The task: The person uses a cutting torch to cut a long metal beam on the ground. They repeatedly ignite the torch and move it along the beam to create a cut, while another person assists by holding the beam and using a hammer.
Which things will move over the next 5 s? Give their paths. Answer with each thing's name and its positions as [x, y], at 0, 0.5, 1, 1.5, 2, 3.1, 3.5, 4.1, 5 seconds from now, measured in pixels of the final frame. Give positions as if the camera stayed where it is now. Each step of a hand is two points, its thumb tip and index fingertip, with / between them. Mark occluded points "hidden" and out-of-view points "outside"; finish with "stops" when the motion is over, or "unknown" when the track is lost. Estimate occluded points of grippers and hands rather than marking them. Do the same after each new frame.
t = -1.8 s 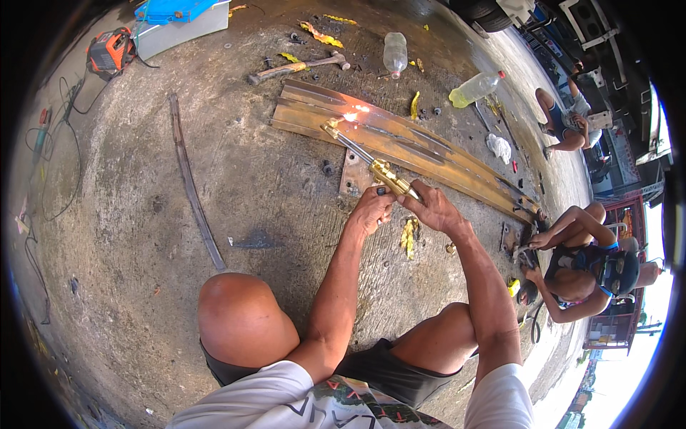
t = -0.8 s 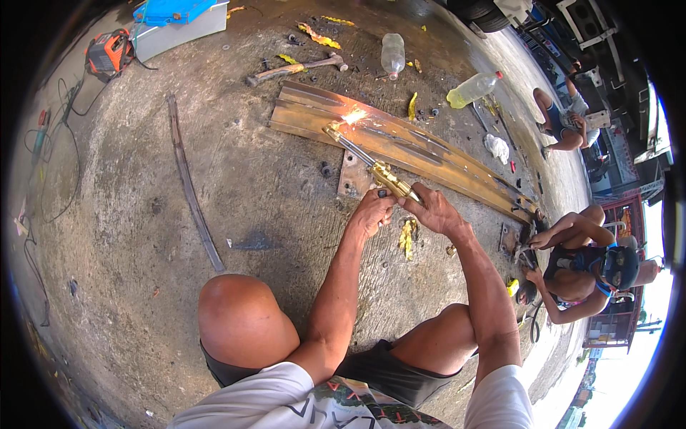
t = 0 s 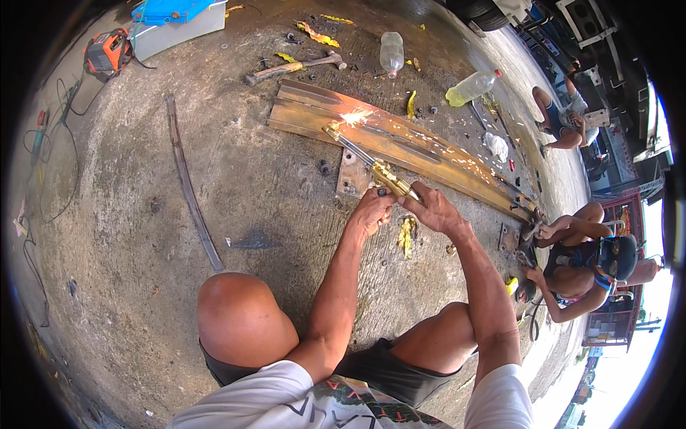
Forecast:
brass cutting torch: [388, 178] [388, 178] [388, 179] [389, 179] [392, 181] [393, 181] [393, 182] [427, 166] [367, 175]
left hand: [398, 194]/[395, 197] [398, 197]/[396, 197] [401, 197]/[399, 199] [402, 198]/[399, 200] [405, 200]/[402, 201] [405, 202]/[401, 201] [403, 201]/[403, 200] [423, 184]/[422, 184] [367, 185]/[368, 190]
right hand: [399, 199]/[413, 199] [399, 199]/[414, 200] [401, 199]/[416, 201] [402, 200]/[416, 201] [404, 204]/[419, 201] [404, 203]/[420, 202] [404, 207]/[420, 200] [436, 187]/[408, 201] [381, 191]/[361, 210]

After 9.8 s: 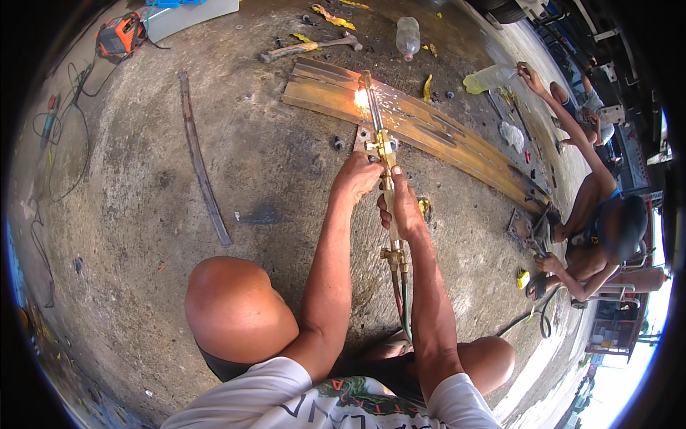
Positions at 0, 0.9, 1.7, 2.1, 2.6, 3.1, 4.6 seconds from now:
brass cutting torch: [385, 150] [389, 153] [401, 124] [452, 150] [494, 193] [480, 217] [559, 259]
left hand: [383, 167]/[382, 173] [385, 169]/[384, 174] [401, 139]/[406, 136] [452, 166]/[464, 148] [491, 208]/[496, 208] [470, 233]/[472, 221] [554, 266]/[545, 277]
right hand: [399, 166]/[383, 188] [400, 169]/[386, 190] [414, 160]/[400, 157] [476, 195]/[453, 180] [508, 230]/[475, 226] [505, 263]/[476, 250] [576, 282]/[556, 284]

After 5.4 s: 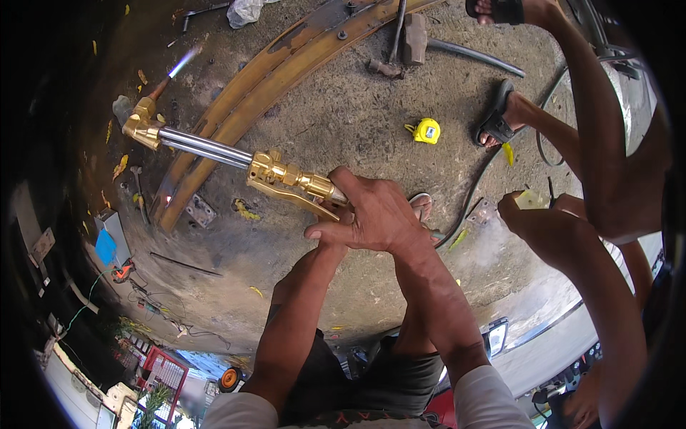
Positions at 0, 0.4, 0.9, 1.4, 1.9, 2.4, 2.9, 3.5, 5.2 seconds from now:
brass cutting torch: [287, 180] [309, 156] [313, 119] [305, 92] [300, 88] [305, 108] [371, 58] [417, 33] [368, 81]
short dark bolt: [342, 34] [342, 34] [342, 34] [326, 28] [337, 59] [348, 90] stops
short dark bolt: [350, 9] [350, 9] [350, 9] [350, 9] [342, 6] outside [346, 17] [367, 56] [388, 68]
left hand: [350, 198]/[352, 194] [364, 157]/[363, 153] [350, 52]/[341, 58] [339, 32]/[326, 33] [358, 8]/[346, 11] [345, 1]/[342, 3] [416, 29]/[404, 29] [374, 46]/[388, 52] [370, 89]/[384, 76]
right hand: [309, 238]/[339, 192] [336, 212]/[354, 158] [341, 170]/[359, 130] [335, 146]/[353, 112] [336, 142]/[345, 102] [344, 160]/[355, 118] [385, 114]/[389, 84] [432, 56]/[426, 69] [374, 101]/[392, 91]

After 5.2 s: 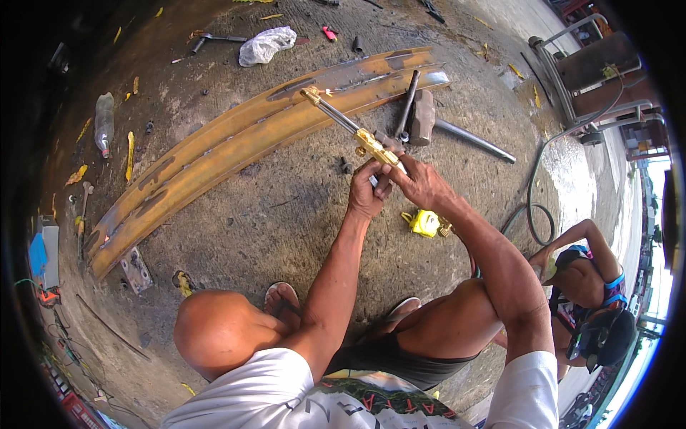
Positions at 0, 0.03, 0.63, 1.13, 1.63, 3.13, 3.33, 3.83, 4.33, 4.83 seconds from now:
left hand: [376, 158]/[392, 149] [376, 158]/[391, 148] [378, 159]/[391, 148] [380, 161]/[391, 149] [380, 161]/[392, 148] [381, 159]/[393, 150] [379, 159]/[394, 150] [380, 162]/[393, 150] [390, 166]/[398, 150] [395, 165]/[400, 145]
right hand: [385, 168]/[398, 166] [385, 167]/[398, 165] [386, 166]/[399, 163] [386, 166]/[399, 165] [385, 167]/[397, 164] [388, 167]/[398, 160] [389, 169]/[399, 159] [390, 171]/[399, 159] [395, 176]/[412, 159] [396, 171]/[417, 156]

